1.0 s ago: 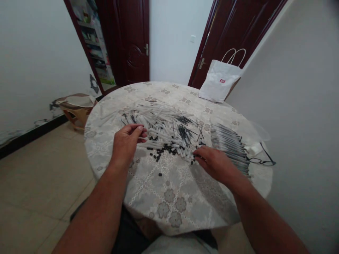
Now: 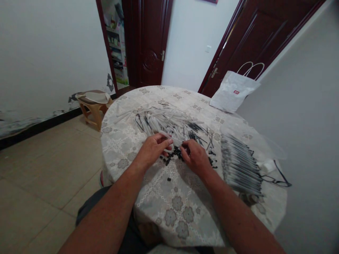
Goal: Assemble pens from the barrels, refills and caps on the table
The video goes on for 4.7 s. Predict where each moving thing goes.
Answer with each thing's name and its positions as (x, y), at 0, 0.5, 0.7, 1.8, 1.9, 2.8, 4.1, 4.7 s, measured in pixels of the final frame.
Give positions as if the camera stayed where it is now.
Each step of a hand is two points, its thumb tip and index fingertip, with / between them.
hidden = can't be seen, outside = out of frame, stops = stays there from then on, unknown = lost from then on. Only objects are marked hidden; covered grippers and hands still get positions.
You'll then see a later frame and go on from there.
translucent pen barrel: (169, 139) (158, 133) (159, 133) (156, 132) (156, 133) (174, 145) (168, 137) (168, 137)
black pen refill: hidden hidden (194, 143) (178, 142) (178, 141) hidden hidden hidden
small black pen tip: hidden hidden hidden hidden hidden (185, 155) (181, 144) (181, 144)
left hand: (173, 140)/(172, 139) (165, 131)/(164, 135) (165, 131)/(163, 135) (159, 128)/(159, 132) (159, 128)/(159, 133) (181, 145)/(181, 148) (175, 139)/(175, 137) (177, 140)/(177, 139)
right hand: (182, 148)/(182, 148) (200, 145)/(201, 147) (196, 147)/(198, 149) (191, 149)/(193, 153) (191, 149)/(193, 153) (184, 154)/(187, 159) (183, 145)/(183, 143) (183, 146)/(183, 144)

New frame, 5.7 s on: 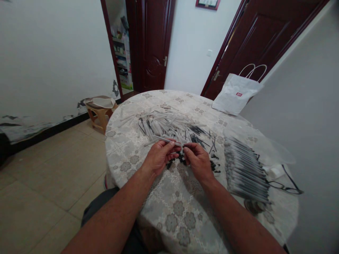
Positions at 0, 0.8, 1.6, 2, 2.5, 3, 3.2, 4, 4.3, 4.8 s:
translucent pen barrel: (168, 141) (169, 142) (168, 142) (167, 142) (168, 143) (169, 143) (169, 143) (171, 142) (172, 142) (187, 134)
left hand: (176, 143)/(176, 142) (178, 145)/(177, 143) (180, 146)/(179, 145) (179, 145)/(178, 144) (182, 148)/(181, 148) (181, 148)/(180, 148) (180, 146)/(180, 147) (182, 147)/(181, 147) (182, 146)/(182, 148) (167, 138)/(167, 138)
right hand: (185, 148)/(185, 147) (184, 150)/(184, 148) (187, 150)/(186, 153) (185, 151)/(185, 152) (188, 150)/(186, 160) (189, 149)/(187, 158) (187, 151)/(186, 153) (188, 149)/(185, 158) (188, 150)/(185, 159) (196, 145)/(192, 145)

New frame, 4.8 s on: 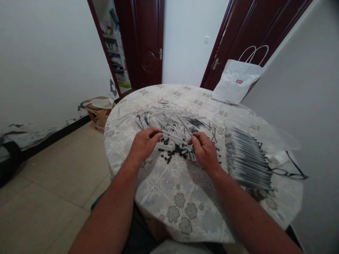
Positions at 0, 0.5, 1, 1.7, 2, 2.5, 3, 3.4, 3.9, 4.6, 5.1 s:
translucent pen barrel: (184, 128) (195, 124) (197, 131) (177, 142) (179, 142) (180, 141) (179, 142) (178, 143) (179, 143) (221, 152) (245, 160)
left hand: (163, 134)/(164, 134) (180, 152)/(182, 148) (182, 151)/(185, 148) (164, 130)/(162, 126) (164, 129)/(160, 127) (165, 135)/(166, 127) (166, 136)/(166, 127) (168, 132)/(166, 130) (170, 133)/(168, 132) (184, 144)/(183, 144) (177, 138)/(176, 139)
right hand: (193, 138)/(190, 138) (201, 135)/(199, 135) (204, 141)/(202, 139) (190, 153)/(187, 151) (192, 152)/(190, 150) (193, 151)/(191, 148) (192, 152)/(189, 150) (190, 153)/(187, 149) (188, 152)/(185, 151) (231, 157)/(229, 157) (253, 166)/(249, 164)

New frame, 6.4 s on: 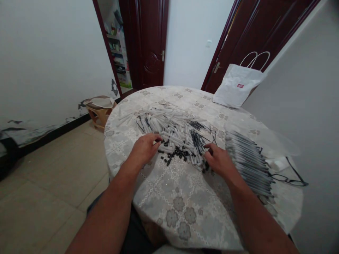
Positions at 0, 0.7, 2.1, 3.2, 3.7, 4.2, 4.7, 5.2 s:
translucent pen barrel: hidden (164, 143) (158, 134) (161, 135) (157, 135) (160, 136) (163, 137) (173, 140)
black pen refill: (203, 144) (199, 141) (185, 143) hidden hidden hidden hidden hidden
small black pen tip: hidden hidden hidden hidden hidden (168, 162) (179, 152) (188, 147)
left hand: (160, 144)/(163, 142) (165, 149)/(166, 148) (163, 131)/(165, 131) (165, 133)/(164, 134) (162, 132)/(160, 133) (166, 134)/(164, 135) (169, 136)/(167, 136) (177, 139)/(174, 138)
right hand: (208, 152)/(204, 148) (203, 150)/(200, 145) (200, 152)/(196, 151) (181, 164)/(177, 158) (173, 169)/(171, 168) (173, 168)/(171, 167) (182, 155)/(179, 153) (190, 150)/(190, 148)

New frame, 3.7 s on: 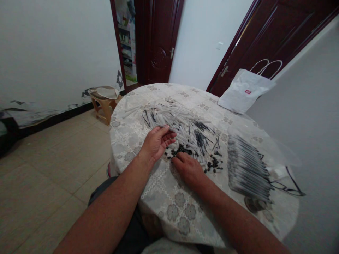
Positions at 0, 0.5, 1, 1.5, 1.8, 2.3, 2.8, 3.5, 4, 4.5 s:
translucent pen barrel: (165, 130) (168, 131) (171, 133) (181, 137) (181, 137) (183, 138) (180, 139) (182, 138) stops
small black pen tip: hidden (171, 158) (184, 149) (193, 145) (193, 146) (195, 146) (195, 148) hidden hidden hidden
left hand: (170, 127)/(168, 129) (174, 130)/(171, 131) (177, 132)/(174, 132) (185, 136)/(181, 135) (186, 137)/(182, 136) (188, 140)/(185, 138) (188, 142)/(184, 140) stops
right hand: (176, 165)/(174, 164) (176, 164)/(174, 163) (186, 153)/(183, 150) (195, 148)/(195, 146) (195, 148)/(195, 146) (197, 147)/(195, 148) (197, 149)/(194, 154) (197, 151)/(196, 150) (197, 151)/(195, 155) (199, 150)/(197, 160)

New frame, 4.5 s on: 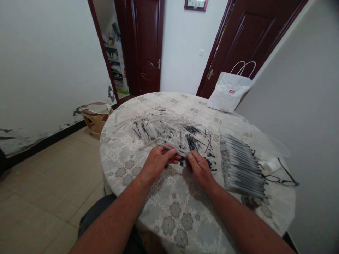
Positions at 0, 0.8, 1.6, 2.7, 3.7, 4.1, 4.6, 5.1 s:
translucent pen barrel: (173, 147) (185, 144) (199, 136) (176, 150) (177, 151) (218, 155) (243, 164) (239, 163)
translucent pen cap: hidden hidden hidden (162, 142) (171, 145) hidden hidden hidden
left hand: (178, 150)/(175, 149) (190, 145)/(186, 147) (179, 152)/(181, 152) (163, 141)/(161, 139) (174, 146)/(171, 143) (170, 144)/(167, 143) stops
right hand: (189, 155)/(189, 166) (194, 152)/(190, 152) (202, 146)/(199, 145) (185, 160)/(185, 158) (182, 161)/(181, 162) (227, 163)/(223, 161) (253, 171)/(248, 168) (247, 167)/(241, 165)

